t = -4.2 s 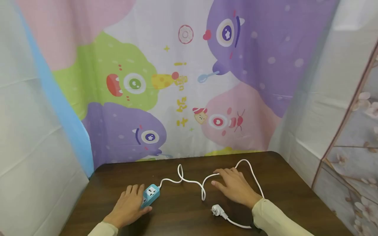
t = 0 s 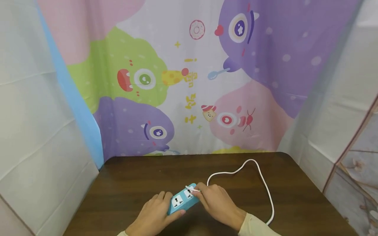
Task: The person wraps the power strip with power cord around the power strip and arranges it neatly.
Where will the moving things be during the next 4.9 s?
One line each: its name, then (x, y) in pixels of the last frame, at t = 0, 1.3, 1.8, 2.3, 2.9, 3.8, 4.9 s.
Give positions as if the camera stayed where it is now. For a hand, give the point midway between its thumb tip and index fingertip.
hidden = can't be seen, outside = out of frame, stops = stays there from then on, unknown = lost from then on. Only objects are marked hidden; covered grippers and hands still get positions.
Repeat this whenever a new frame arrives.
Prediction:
blue power strip with white cord: (180, 201) (187, 222) (188, 217) (181, 200) (176, 194) (179, 198) (194, 222)
left hand: (176, 201) (180, 220) (181, 216) (175, 202) (171, 196) (177, 194) (188, 221)
right hand: (193, 190) (201, 205) (196, 198) (196, 196) (193, 203) stops

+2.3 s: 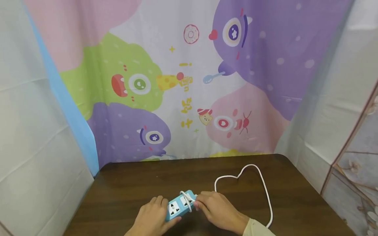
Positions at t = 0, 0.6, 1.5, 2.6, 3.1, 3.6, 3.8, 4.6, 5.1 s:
blue power strip with white cord: (178, 206) (172, 200) (176, 204) (191, 228) (179, 206) (175, 197) (176, 197) (177, 197) (182, 199)
left hand: (172, 209) (168, 202) (174, 200) (185, 228) (175, 211) (173, 201) (173, 200) (175, 197) (181, 196)
right hand: (194, 202) (190, 209) (192, 208) (192, 210) (189, 203) (189, 203) (191, 203) (191, 206) (191, 212)

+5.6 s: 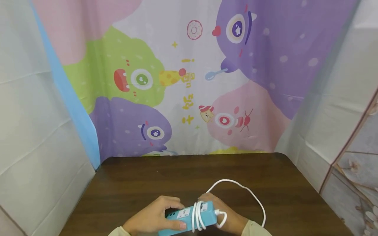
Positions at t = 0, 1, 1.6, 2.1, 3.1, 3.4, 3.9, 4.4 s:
blue power strip with white cord: (188, 218) (190, 219) (182, 198) (183, 191) (186, 212) (193, 228) (193, 223) (188, 209)
left hand: (186, 216) (185, 219) (179, 203) (182, 193) (184, 208) (187, 227) (188, 222) (187, 210)
right hand: (193, 210) (191, 200) (191, 199) (192, 196) unknown

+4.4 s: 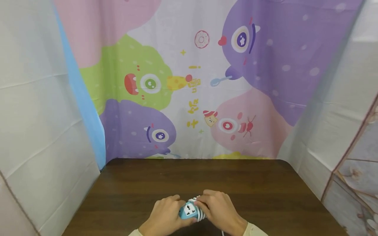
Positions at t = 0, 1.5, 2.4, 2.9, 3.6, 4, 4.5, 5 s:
blue power strip with white cord: (191, 210) (187, 200) (197, 234) (200, 222) (191, 191) (189, 186) (190, 190) (197, 206)
left hand: (190, 211) (186, 196) (191, 234) (197, 222) (187, 196) (182, 187) (185, 187) (191, 199)
right hand: (193, 200) (194, 207) (198, 216) (195, 204) (196, 194) (196, 199) (196, 206) (199, 209)

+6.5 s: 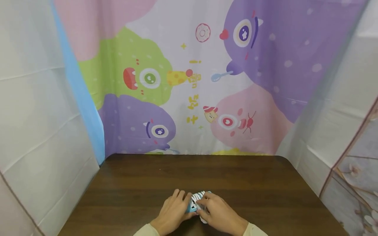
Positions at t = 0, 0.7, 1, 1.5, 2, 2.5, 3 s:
left hand: (193, 199) (190, 200) (189, 200) (188, 197) (185, 197) stops
right hand: (194, 202) (194, 202) (196, 202) (203, 197) (200, 199) (199, 200) (198, 201)

